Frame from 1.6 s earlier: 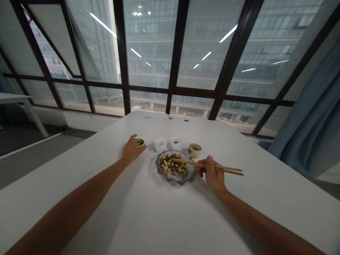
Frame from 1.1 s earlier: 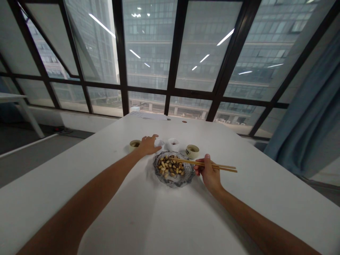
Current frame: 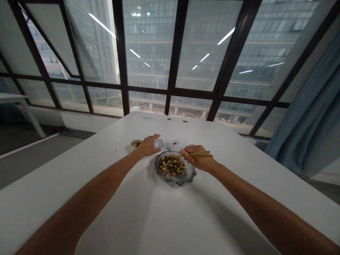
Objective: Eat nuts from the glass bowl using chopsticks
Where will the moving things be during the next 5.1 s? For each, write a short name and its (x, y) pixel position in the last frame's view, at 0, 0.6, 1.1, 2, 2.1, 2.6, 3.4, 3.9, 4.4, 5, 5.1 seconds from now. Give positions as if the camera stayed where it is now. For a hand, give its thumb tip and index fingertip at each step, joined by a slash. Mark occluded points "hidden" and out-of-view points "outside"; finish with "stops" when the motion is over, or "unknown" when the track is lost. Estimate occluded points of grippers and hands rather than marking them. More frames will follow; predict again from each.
wooden chopsticks: (191, 154) (195, 148) (194, 147) (195, 165) (197, 163) (190, 167) (204, 165) (207, 169) (207, 184) (214, 162) (216, 157)
left hand: (160, 149)/(161, 137) (161, 150)/(161, 137) (160, 148)/(159, 136) (143, 145)/(142, 142) (142, 145)/(141, 141) (142, 145)/(140, 140) (143, 148)/(136, 139) (143, 149)/(137, 138) (144, 150)/(139, 139) (147, 145)/(140, 134) (157, 143)/(151, 132)
right hand: (179, 151)/(186, 160) (185, 140)/(187, 152) (182, 142)/(183, 150) (181, 160)/(189, 171) (183, 158)/(190, 171) (177, 165)/(184, 173) (203, 156)/(201, 164) (205, 160)/(201, 169) (197, 176)/(195, 184) (212, 151)/(207, 160) (215, 148)/(210, 155)

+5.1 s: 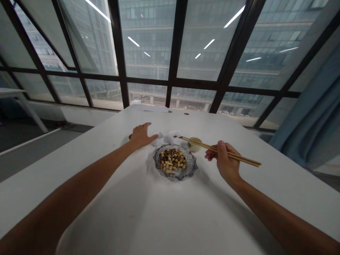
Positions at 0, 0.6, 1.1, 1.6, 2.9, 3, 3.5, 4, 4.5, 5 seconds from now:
wooden chopsticks: (219, 151) (210, 144) (216, 144) (210, 148) (205, 144) (205, 146) (210, 157) (211, 163) (214, 146) (199, 138)
pale green ceramic cup: (131, 137) (131, 137) (131, 137) (131, 137) (136, 140) stops
left hand: (157, 137)/(151, 125) (175, 142)/(179, 130) (175, 141)/(172, 130) (172, 141)/(170, 133) (144, 141)/(141, 134) (144, 141)/(141, 134) (144, 143)/(138, 131) (144, 144)/(141, 132) (143, 140)/(138, 131) (143, 140)/(139, 133)
right hand: (219, 141)/(212, 149) (205, 137)/(203, 145) (207, 133)/(203, 145) (198, 140)/(198, 152) (202, 133)/(200, 144) (206, 134)/(203, 144) (209, 147)/(202, 155) (203, 154)/(197, 162) (216, 135)/(208, 143) (194, 131)/(192, 139)

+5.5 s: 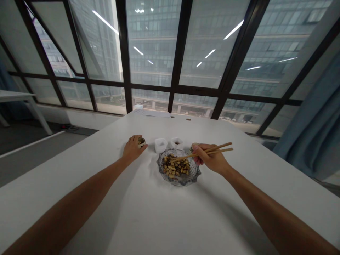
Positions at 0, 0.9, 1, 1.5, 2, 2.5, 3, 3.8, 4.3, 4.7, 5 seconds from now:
wooden chopsticks: (202, 153) (194, 160) (194, 160) (200, 150) (207, 152) (186, 147) (183, 149) (194, 153) (195, 165) (206, 154) (207, 154)
left hand: (146, 144)/(142, 137) (146, 145)/(142, 137) (146, 145)/(142, 137) (146, 144)/(142, 137) (157, 148)/(159, 143) (158, 151)/(158, 147) (158, 151)/(158, 146) (157, 150)/(156, 143) (158, 152)/(158, 145) (158, 153)/(159, 143) (158, 152)/(158, 141)
right hand: (192, 146)/(193, 157) (183, 156)/(185, 163) (183, 156)/(185, 164) (200, 138)/(196, 148) (201, 144)/(197, 152) (179, 142)/(179, 149) (176, 145)/(177, 150) (182, 146)/(184, 158) (180, 158)/(186, 169) (210, 143)/(204, 152) (212, 143)/(205, 153)

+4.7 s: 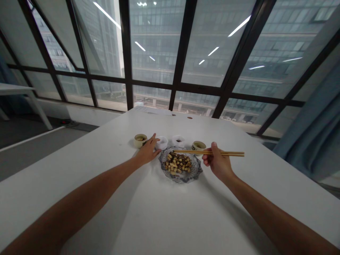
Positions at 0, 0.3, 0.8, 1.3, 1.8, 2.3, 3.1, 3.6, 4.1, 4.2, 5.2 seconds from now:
wooden chopsticks: (209, 152) (210, 153) (205, 155) (185, 150) (205, 158) (212, 156) (205, 156) (207, 153) stops
right hand: (213, 141)/(206, 151) (215, 141)/(207, 151) (200, 147)/(194, 154) (179, 148)/(179, 153) (191, 153)/(197, 163) (198, 152)/(205, 158) (190, 152)/(197, 160) (195, 148)/(199, 157) (193, 148)/(196, 158) (197, 145)/(198, 155) (196, 144)/(198, 154)

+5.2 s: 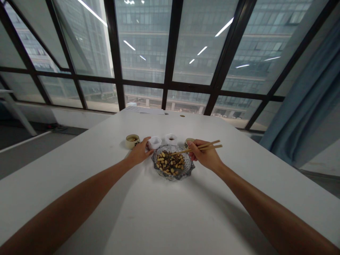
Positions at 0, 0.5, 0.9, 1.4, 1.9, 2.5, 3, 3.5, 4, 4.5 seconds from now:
wooden chopsticks: (197, 149) (196, 149) (194, 154) (195, 152) (200, 146) (203, 142) (208, 138) (212, 139) (203, 142) (210, 147)
left hand: (153, 150)/(151, 138) (152, 150)/(151, 138) (152, 151)/(151, 138) (153, 150)/(151, 138) (152, 150)/(151, 137) (152, 149)/(149, 135) (144, 140)/(142, 130) (173, 143)/(171, 130) (175, 144)/(177, 129) (173, 138)/(171, 133)
right hand: (187, 141)/(190, 151) (186, 143)/(190, 154) (181, 150)/(189, 159) (184, 147)/(189, 157) (192, 138)/(192, 148) (199, 132)/(197, 142) (207, 128)/(205, 137) (209, 129)/(205, 138) (198, 135)/(197, 142) (198, 137)/(202, 151)

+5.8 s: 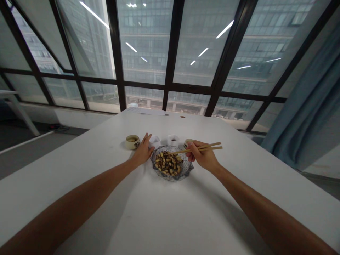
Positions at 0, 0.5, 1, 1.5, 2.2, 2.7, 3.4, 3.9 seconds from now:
wooden chopsticks: (197, 149) (197, 148) (195, 149) (199, 153) (198, 155) (200, 155) (210, 147) (211, 148)
left hand: (153, 147)/(152, 135) (153, 148)/(151, 136) (152, 148)/(151, 135) (146, 145)/(146, 133) (140, 145)/(131, 132) (140, 146)/(135, 132) (163, 139)/(158, 127) (172, 144)/(176, 129)
right hand: (188, 142)/(187, 151) (193, 138)/(190, 147) (190, 141)/(188, 148) (202, 144)/(199, 152) (203, 145)/(199, 154) (205, 144)/(199, 153) (217, 138)/(208, 146) (217, 139)/(207, 145)

